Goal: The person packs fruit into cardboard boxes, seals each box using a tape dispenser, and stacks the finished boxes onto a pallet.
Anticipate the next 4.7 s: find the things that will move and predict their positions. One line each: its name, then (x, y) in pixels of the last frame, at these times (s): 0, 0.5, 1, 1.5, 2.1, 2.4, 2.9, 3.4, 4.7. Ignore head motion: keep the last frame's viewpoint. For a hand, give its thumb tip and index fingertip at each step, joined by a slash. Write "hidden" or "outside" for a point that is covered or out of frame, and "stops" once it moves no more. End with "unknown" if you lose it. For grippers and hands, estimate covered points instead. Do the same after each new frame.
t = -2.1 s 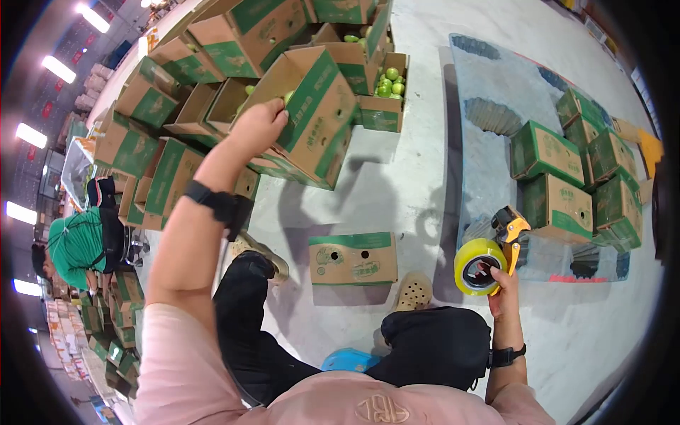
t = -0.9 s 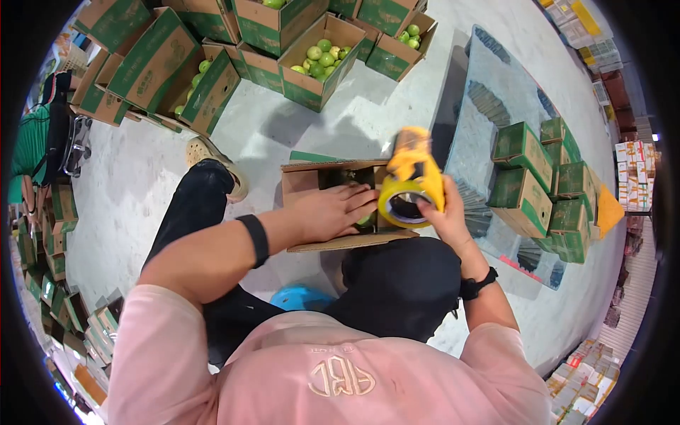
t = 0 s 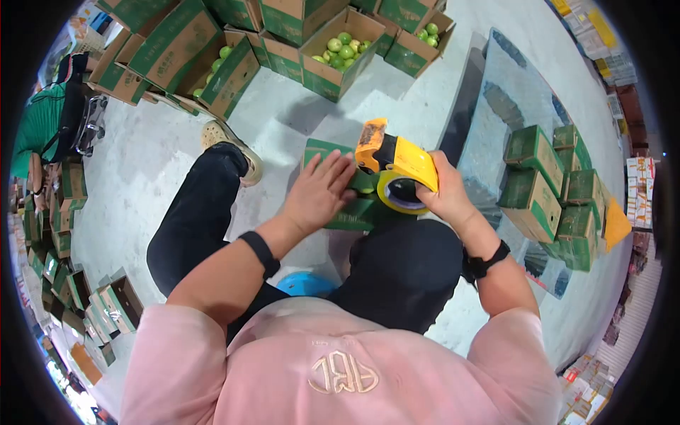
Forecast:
yellow tape dispenser: (397, 168) (392, 170) (424, 172) (414, 171) (384, 152) (445, 206) (465, 191) (386, 108) (489, 200)
green and brown cardboard fruit box: (351, 188) (355, 187) (366, 166) (364, 164) (370, 169) (384, 166) (374, 155) (366, 156) (389, 150)
left hand: (351, 197)/(350, 167) (339, 171)/(327, 139) (353, 133)/(346, 117) (384, 138)/(392, 147) (328, 124)/(315, 125) (355, 131)/(345, 128) (326, 159)/(319, 155) (360, 205)/(367, 163) (358, 213)/(376, 165)
right hand: (421, 182)/(425, 156) (416, 186)/(422, 157) (437, 197)/(451, 158) (430, 203)/(434, 158) (411, 177)/(392, 134) (464, 234)/(453, 195) (467, 192)/(479, 171) (400, 127)/(409, 90) (515, 215)/(497, 204)

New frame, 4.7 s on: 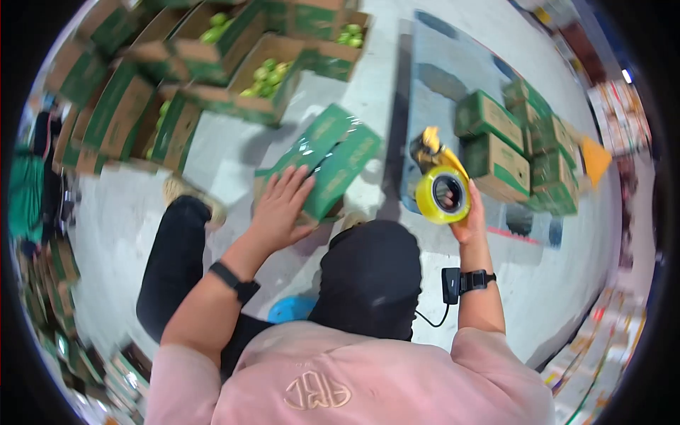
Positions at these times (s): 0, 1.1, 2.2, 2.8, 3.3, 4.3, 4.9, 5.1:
yellow tape dispenser: (441, 178) (537, 161) (437, 151) (360, 149) (316, 143) (348, 155) (233, 151) (250, 134)
green and brown cardboard fruit box: (324, 161) (520, 115) stops
green and brown cardboard fruit box: (266, 81) (266, 81) (269, 103) (301, 187) (308, 193) (303, 171) (313, 178) (309, 171)
left hand: (310, 229)/(312, 179) (503, 152)/(498, 121) (265, 105)/(263, 104) (286, 206)/(291, 183) (326, 240)/(326, 215) (301, 207)/(304, 171) (301, 196)/(306, 169) (292, 195)/(298, 175)
right hand: (472, 185)/(450, 180) (538, 169)/(537, 164) (444, 162)/(438, 156) (372, 174)/(379, 152) (345, 157)/(342, 133) (358, 181)/(376, 134) (205, 148)/(213, 132) (234, 135)/(241, 116)

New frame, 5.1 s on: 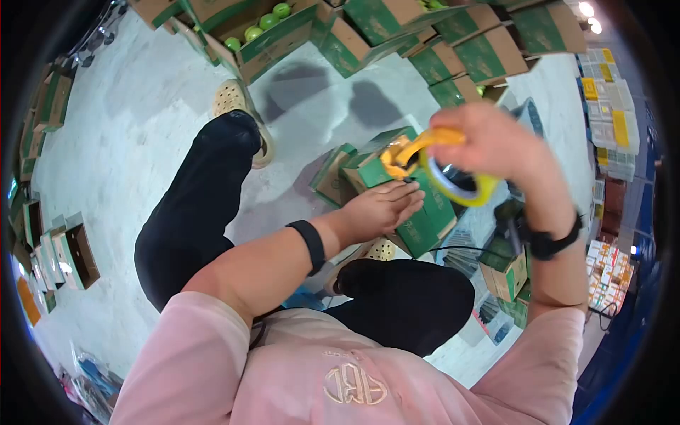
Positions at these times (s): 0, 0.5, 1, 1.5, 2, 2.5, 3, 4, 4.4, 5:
yellow tape dispenser: (441, 161) (444, 267) (488, 152) (488, 233) (477, 270) (503, 260) (507, 313) (515, 270) (489, 269) (494, 253)
green and brown cardboard fruit box: (404, 191) (414, 200) (417, 213) (415, 211) (427, 208) (457, 218) (550, 249) stops
green and brown cardboard fruit box: (525, 9) (525, 9) (525, 9) (525, 9) (525, 9) (525, 9) (525, 9) (563, 32) (539, 27) (421, 225)
left hand: (398, 218)/(417, 205) (386, 225)/(404, 209) (375, 252)/(409, 230) (385, 252)/(414, 230) (398, 239)/(412, 209) (442, 249)/(440, 211) (496, 281)/(514, 264) (573, 29)/(596, 29) outside (371, 267)/(379, 257)
right hand: (431, 151)/(434, 128) (446, 294)/(453, 269) (485, 132)/(494, 129) (489, 227)/(490, 212) (499, 274)/(491, 264) (501, 275)/(505, 257) (505, 317)/(504, 309) (511, 266)/(508, 256) (486, 272)/(478, 254) (487, 270)/(502, 254)

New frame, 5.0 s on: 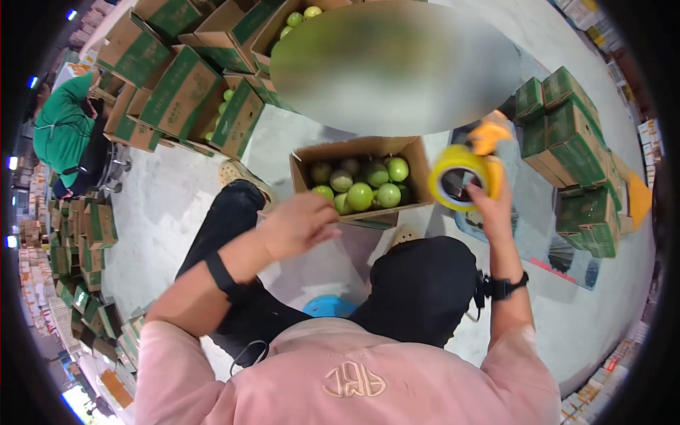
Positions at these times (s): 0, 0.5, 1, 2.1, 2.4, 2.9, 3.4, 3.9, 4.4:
yellow tape dispenser: (470, 166) (449, 129) (410, 122) (401, 177) (314, 104) (354, 128) (405, 186) (400, 192) (400, 172)
green and brown cardboard fruit box: (361, 178) (366, 180) (359, 176) (356, 185) (363, 183) (352, 185) (351, 189) (352, 186) (360, 188)
left hand: (332, 231)/(331, 219) (369, 196)/(380, 168) (353, 186)/(343, 147) (362, 224)/(370, 192) (364, 225)/(373, 192) (363, 221)/(369, 190) (371, 227)/(367, 193) (260, 133)/(263, 133) (336, 157)/(332, 153)
right hand: (472, 187)/(482, 163) (456, 144)/(463, 122) (430, 134)/(429, 108) (411, 200)/(426, 154) (296, 97)/(310, 82) (329, 126)/(347, 109) (420, 213)/(426, 167) (421, 214)/(413, 171) (413, 197)/(424, 154)

